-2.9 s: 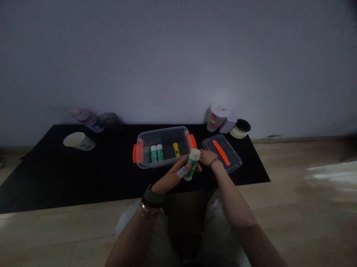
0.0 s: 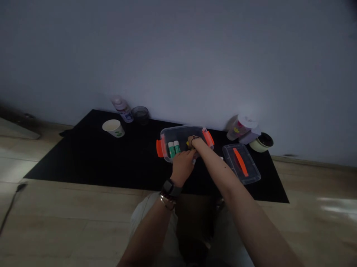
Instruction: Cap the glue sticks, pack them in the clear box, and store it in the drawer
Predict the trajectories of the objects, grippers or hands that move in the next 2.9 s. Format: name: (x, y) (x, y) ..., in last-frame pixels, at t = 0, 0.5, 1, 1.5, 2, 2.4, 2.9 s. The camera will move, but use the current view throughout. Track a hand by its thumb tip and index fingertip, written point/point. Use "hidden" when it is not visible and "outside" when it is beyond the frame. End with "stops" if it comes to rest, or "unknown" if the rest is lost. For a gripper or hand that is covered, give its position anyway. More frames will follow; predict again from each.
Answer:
yellow glue stick: (189, 144) (209, 148) (215, 169) (202, 164) (203, 161) (199, 156) (196, 155)
yellow glue stick cap: hidden (215, 142) (219, 165) (262, 151) (242, 154) (225, 157) (225, 157)
left hand: (192, 158)/(196, 153) (209, 159)/(208, 146) (219, 166)/(217, 177) (205, 157)/(208, 171) (209, 165)/(206, 162) (207, 161)/(204, 151) (205, 157)/(199, 151)
right hand: (179, 129)/(183, 136) (210, 148)/(212, 142) (215, 155)/(215, 151) (249, 145)/(243, 145) (219, 152)/(217, 148) (207, 164)/(200, 165) (202, 161)/(201, 161)

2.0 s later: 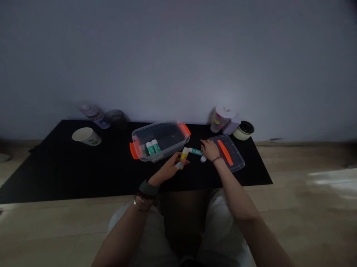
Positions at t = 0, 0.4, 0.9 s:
yellow glue stick: (184, 157) (178, 153) (175, 152)
yellow glue stick cap: (219, 145) (202, 150) (202, 150)
left hand: (188, 160)/(186, 158) (183, 156)/(182, 147) (180, 153)/(177, 148)
right hand: (202, 146)/(200, 142) (184, 159)/(180, 161) (181, 158)/(180, 157)

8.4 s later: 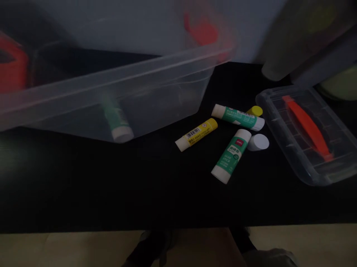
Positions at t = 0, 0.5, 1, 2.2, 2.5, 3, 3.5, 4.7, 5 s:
green glue stick: (115, 117) (115, 117) (115, 117) (233, 5) (232, 210) hidden hidden hidden hidden
white glue stick cap: hidden (111, 94) (111, 94) outside (254, 185) hidden (278, 121) (306, 170) (321, 163)

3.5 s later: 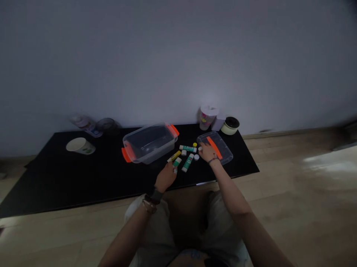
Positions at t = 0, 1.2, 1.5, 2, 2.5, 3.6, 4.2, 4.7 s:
green glue stick: hidden (176, 168) (176, 168) (176, 168) (176, 168) (176, 168) (180, 162) (180, 161)
white glue stick cap: (200, 149) (201, 163) (199, 160) (199, 160) (199, 160) (199, 160) (199, 158) (193, 151)
right hand: (199, 151)/(198, 144) (202, 162)/(203, 160) (202, 158)/(202, 157) (201, 191)/(205, 193) (211, 139)/(207, 159) (203, 143)/(204, 151) (197, 160)/(201, 158) (192, 152)/(195, 150)

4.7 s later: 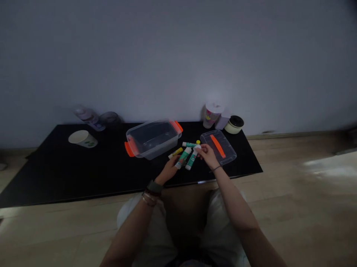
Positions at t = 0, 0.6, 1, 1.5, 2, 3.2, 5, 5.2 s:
green glue stick: (184, 157) (187, 165) (186, 164) (187, 165) (185, 163) (183, 162) hidden (147, 148)
white glue stick cap: (197, 148) (194, 152) (191, 154) (193, 159) hidden hidden hidden (145, 143)
left hand: (183, 160)/(184, 158) (186, 163)/(188, 166) (183, 161)/(189, 168) (189, 167)/(189, 167) (186, 166)/(186, 159) (185, 165)/(184, 161) (161, 133)/(156, 133) (178, 144)/(178, 140)
right hand: (196, 149)/(198, 148) (193, 153)/(193, 150) (193, 154)/(190, 152) (192, 154)/(191, 157) (187, 151)/(188, 156) (186, 152)/(189, 155) (196, 141)/(189, 142) (207, 136)/(200, 139)

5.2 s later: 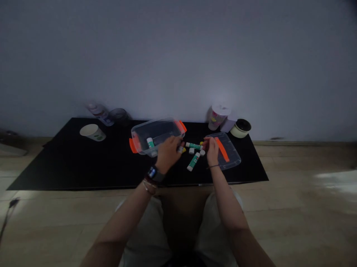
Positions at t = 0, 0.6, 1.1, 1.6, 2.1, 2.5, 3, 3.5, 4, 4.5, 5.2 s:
green glue stick: (194, 162) (195, 159) (185, 155) (186, 155) stops
white glue stick cap: (202, 153) (202, 152) (202, 154) (195, 148) (194, 154) (193, 154) (193, 152) stops
left hand: (182, 144)/(182, 140) (197, 166)/(192, 161) (185, 159)/(183, 156) (186, 158)/(186, 153) (187, 160)/(188, 163) (189, 161)/(190, 159) (191, 161)/(191, 158) (187, 157)/(191, 160) (188, 160)/(188, 157) stops
right hand: (212, 138)/(204, 140) (205, 150)/(203, 147) (203, 155)/(201, 151) (196, 146)/(196, 147) (193, 150)/(195, 155) (193, 149)/(193, 156) (194, 146)/(194, 153) (193, 149)/(190, 149) (190, 148)/(190, 152) (192, 148)/(194, 154) (189, 148)/(192, 153)

